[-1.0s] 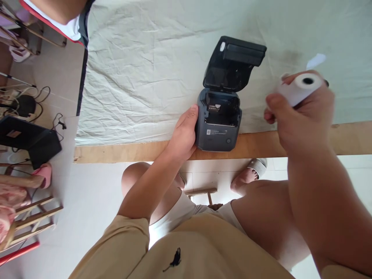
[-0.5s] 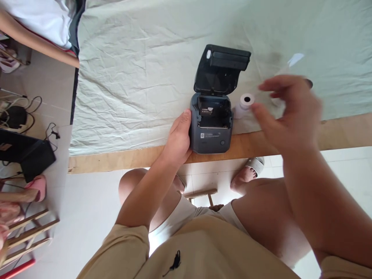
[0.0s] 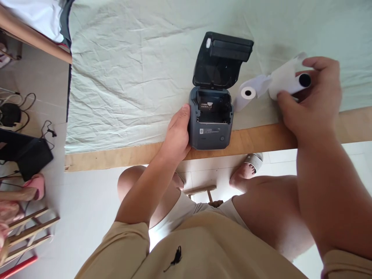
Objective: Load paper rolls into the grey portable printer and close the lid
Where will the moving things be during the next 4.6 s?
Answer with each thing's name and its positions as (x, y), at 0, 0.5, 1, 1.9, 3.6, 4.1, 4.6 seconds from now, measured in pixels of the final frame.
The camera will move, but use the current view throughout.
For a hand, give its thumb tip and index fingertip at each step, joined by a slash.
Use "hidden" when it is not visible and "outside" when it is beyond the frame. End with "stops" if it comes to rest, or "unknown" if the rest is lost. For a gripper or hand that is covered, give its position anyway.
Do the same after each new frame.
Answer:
white paper roll with wide black core: (290, 82) (287, 85) (288, 89) (214, 121) (213, 127) (219, 117) (325, 69)
left hand: (190, 99)/(197, 112) (190, 100)/(196, 112) (189, 100)/(196, 112) (212, 109)/(204, 107) (185, 99)/(198, 112) (194, 99)/(202, 118) (193, 100)/(203, 114)
right hand: (273, 103)/(290, 70) (267, 103)/(285, 71) (265, 105)/(279, 74) (218, 131)/(220, 134) (222, 114)/(247, 114) (222, 116)/(218, 108) (307, 64)/(307, 56)

